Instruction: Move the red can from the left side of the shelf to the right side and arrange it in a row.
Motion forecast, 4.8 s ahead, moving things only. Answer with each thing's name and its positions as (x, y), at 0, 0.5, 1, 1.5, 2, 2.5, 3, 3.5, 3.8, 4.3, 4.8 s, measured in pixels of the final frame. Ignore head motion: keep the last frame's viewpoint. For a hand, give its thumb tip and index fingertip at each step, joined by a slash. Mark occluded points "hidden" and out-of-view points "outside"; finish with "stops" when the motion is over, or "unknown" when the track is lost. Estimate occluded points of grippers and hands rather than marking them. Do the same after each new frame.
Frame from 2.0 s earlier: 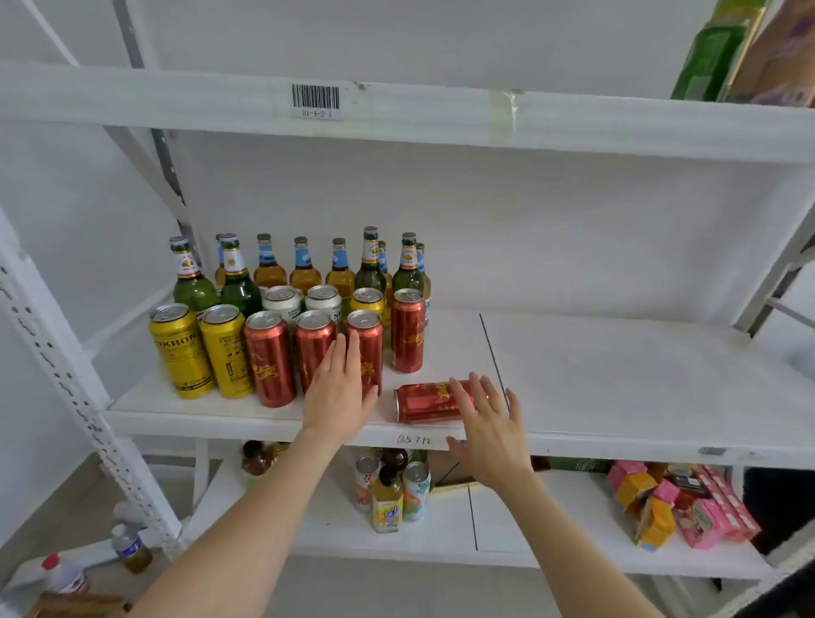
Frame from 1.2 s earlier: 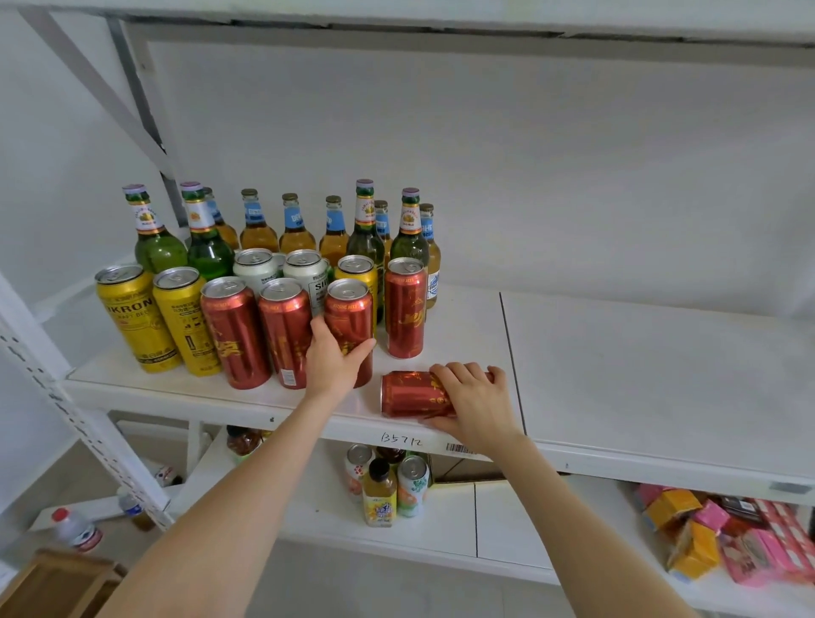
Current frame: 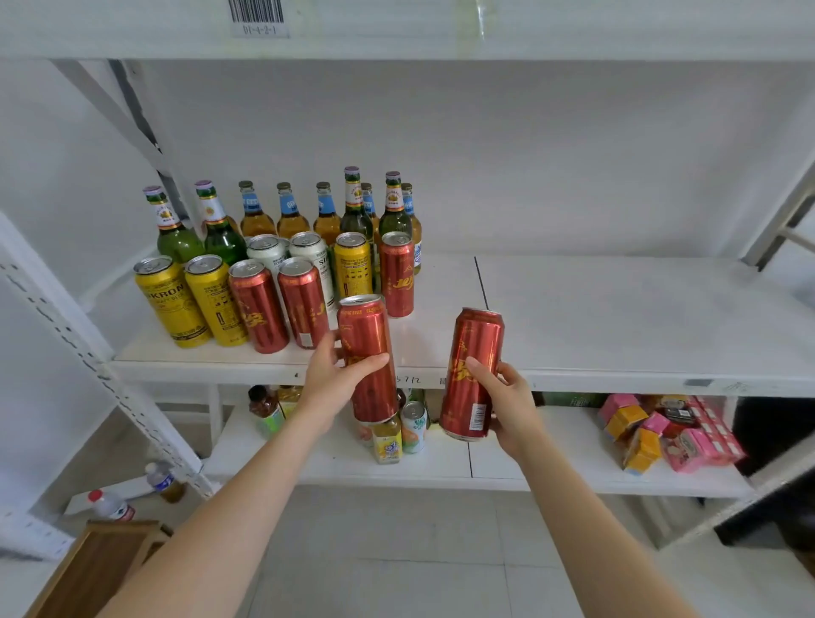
red can: (368, 358) (449, 367) (615, 366) (725, 321) outside outside (793, 263) (779, 255) (779, 256) (791, 255) outside
red can: (472, 373) (559, 403) (741, 395) (811, 349) outside outside (804, 263) (767, 249) (762, 246) stops
left hand: (388, 355)/(357, 328) (464, 360)/(434, 332) (611, 357)/(574, 330) (721, 321)/(675, 293) outside/(776, 284) outside/(788, 272) (780, 277)/(743, 255) (766, 271)/(732, 249) (763, 273)/(734, 248) (769, 261)/(734, 248) (797, 271)/(766, 258)
right hand: (466, 363)/(476, 361) (546, 393)/(552, 389) (726, 383)/(716, 374) (795, 340)/(787, 337) outside outside (795, 261)/(795, 255) (759, 249)/(765, 242) (752, 250)/(759, 240) (781, 262)/(786, 256) (768, 301)/(770, 279)

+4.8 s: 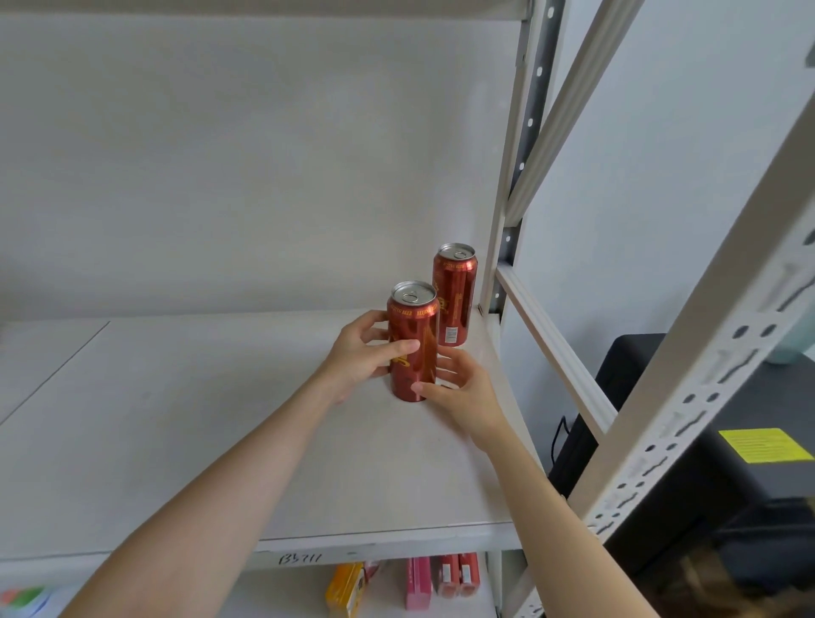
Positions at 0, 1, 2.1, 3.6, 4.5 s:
red can: (413, 342) (463, 328) (460, 317) stops
left hand: (420, 344)/(405, 320) (468, 328)/(446, 319) (449, 332)/(438, 317) outside outside
right hand: (411, 384)/(432, 347) (456, 359)/(474, 333) (459, 351)/(490, 330) (100, 547)/(153, 451) outside

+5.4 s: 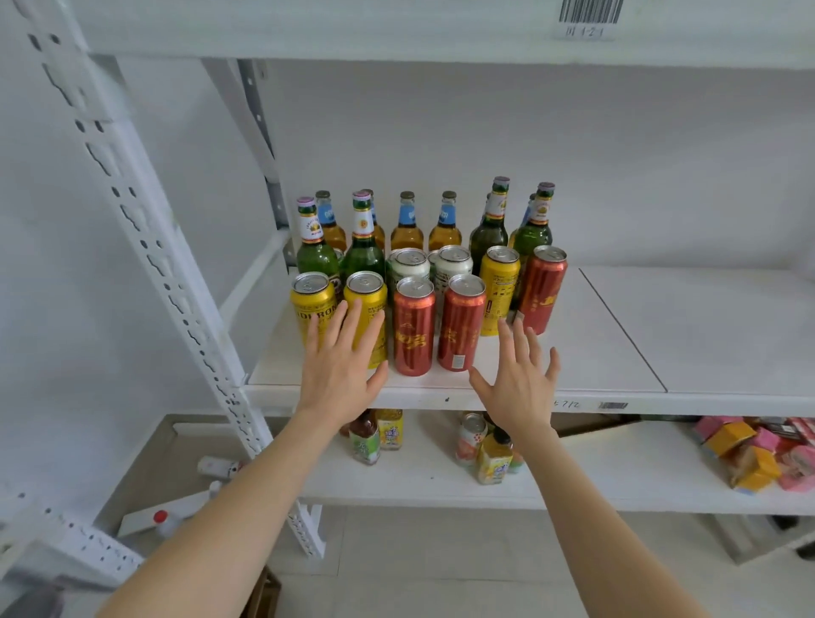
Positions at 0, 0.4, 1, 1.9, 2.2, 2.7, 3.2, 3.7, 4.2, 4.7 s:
red can: (414, 326) (414, 326) (416, 325) (422, 351) (424, 374) (442, 425) (555, 426) (684, 415) (775, 354) outside
red can: (461, 324) (461, 324) (463, 322) (506, 351) (530, 381) (598, 456) (749, 459) outside outside outside
left hand: (384, 361)/(374, 312) (414, 362)/(388, 323) (433, 323)/(401, 295) (444, 333)/(416, 311) (447, 352)/(415, 327) (471, 403)/(431, 368) (587, 399)/(540, 372) (734, 393)/(663, 365) outside/(756, 310) outside
right hand: (471, 364)/(505, 322) (458, 358)/(495, 321) (448, 354)/(463, 325) (483, 375)/(498, 345) (502, 399)/(519, 370) (556, 467)/(573, 431) (673, 463)/(683, 426) (783, 448)/(787, 418) outside outside

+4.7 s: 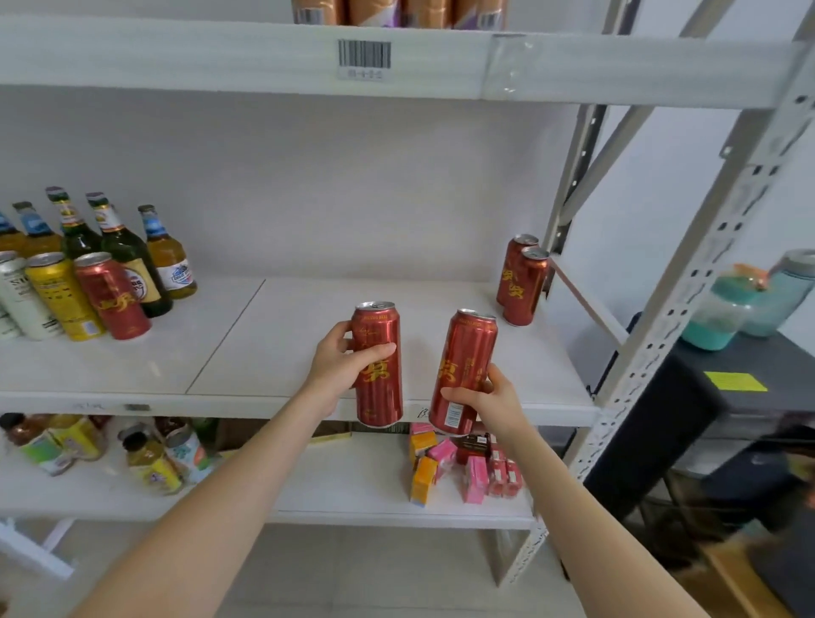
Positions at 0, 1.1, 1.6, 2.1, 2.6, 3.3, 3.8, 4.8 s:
red can: (377, 364) (487, 331) (492, 317) (492, 314) (491, 314) (533, 345) (546, 336) (541, 325)
red can: (462, 372) (552, 329) (543, 315) (537, 304) (535, 296) stops
left hand: (394, 345)/(369, 323) (509, 325)/(479, 299) (511, 318)/(486, 291) (508, 315)/(487, 287) (508, 315)/(486, 291) (554, 345)/(533, 321) (568, 334)/(540, 312) (555, 327)/(534, 310)
right hand: (442, 393)/(460, 368) (529, 345)/(552, 324) (521, 334)/(543, 312) (517, 323)/(538, 302) (527, 328)/(557, 314) (523, 374)/(538, 346) (537, 359)/(555, 335) (533, 351)/(549, 326)

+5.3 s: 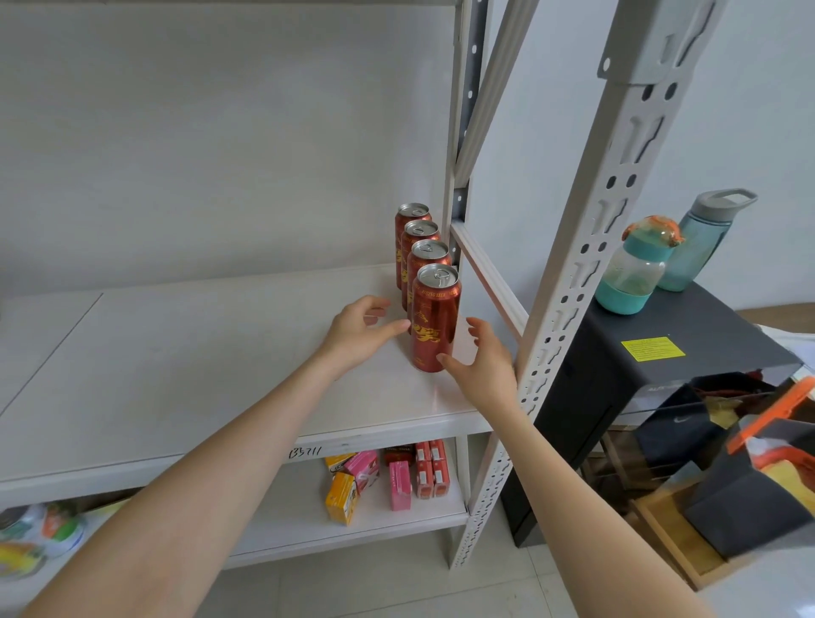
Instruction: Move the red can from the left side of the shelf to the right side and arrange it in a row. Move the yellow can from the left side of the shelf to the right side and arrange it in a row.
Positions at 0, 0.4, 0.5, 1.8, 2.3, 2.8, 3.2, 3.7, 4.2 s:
left hand: (408, 322)/(390, 304) (344, 371)/(329, 319) (322, 389)/(308, 330) outside outside outside outside outside outside
right hand: (438, 353)/(469, 317) (419, 393)/(450, 332) (408, 404)/(434, 337) outside outside outside outside outside outside

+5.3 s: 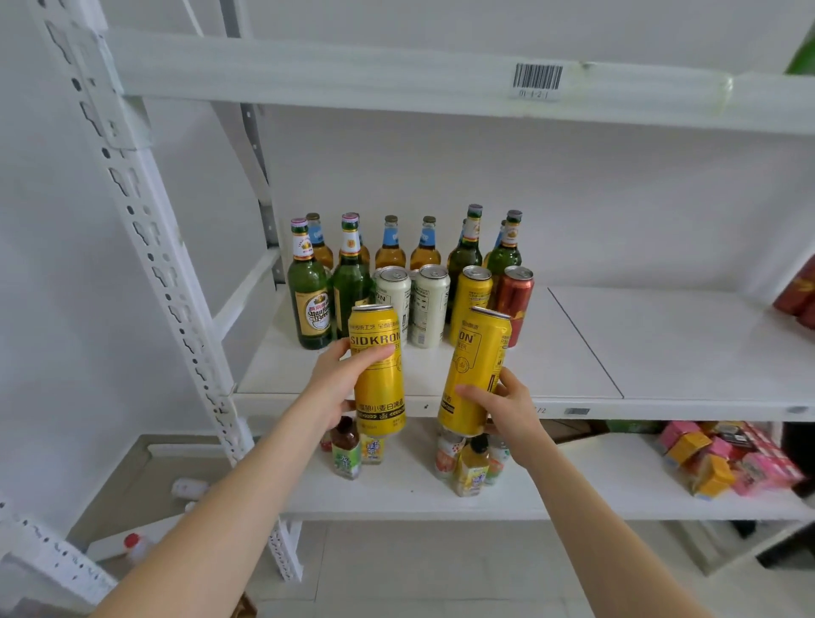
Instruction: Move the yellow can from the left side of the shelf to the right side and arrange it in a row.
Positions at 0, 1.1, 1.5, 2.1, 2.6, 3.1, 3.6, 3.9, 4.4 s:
yellow can: (377, 370) (656, 341) (780, 354) outside (802, 312) (772, 306) (775, 303) (770, 303) (762, 302)
yellow can: (474, 371) (740, 355) outside outside outside (799, 292) (779, 288) (772, 286) (773, 285)
left hand: (394, 344)/(373, 336) (688, 321)/(643, 313) outside/(760, 326) outside outside/(789, 293) (796, 297)/(765, 289) (801, 299)/(766, 289) (797, 298)/(760, 287) (783, 297)/(757, 287)
right hand: (456, 383)/(474, 366) (717, 365)/(725, 349) outside outside outside (784, 304)/(784, 291) (764, 301)/(769, 287) (759, 299)/(764, 284) (777, 303)/(784, 292)

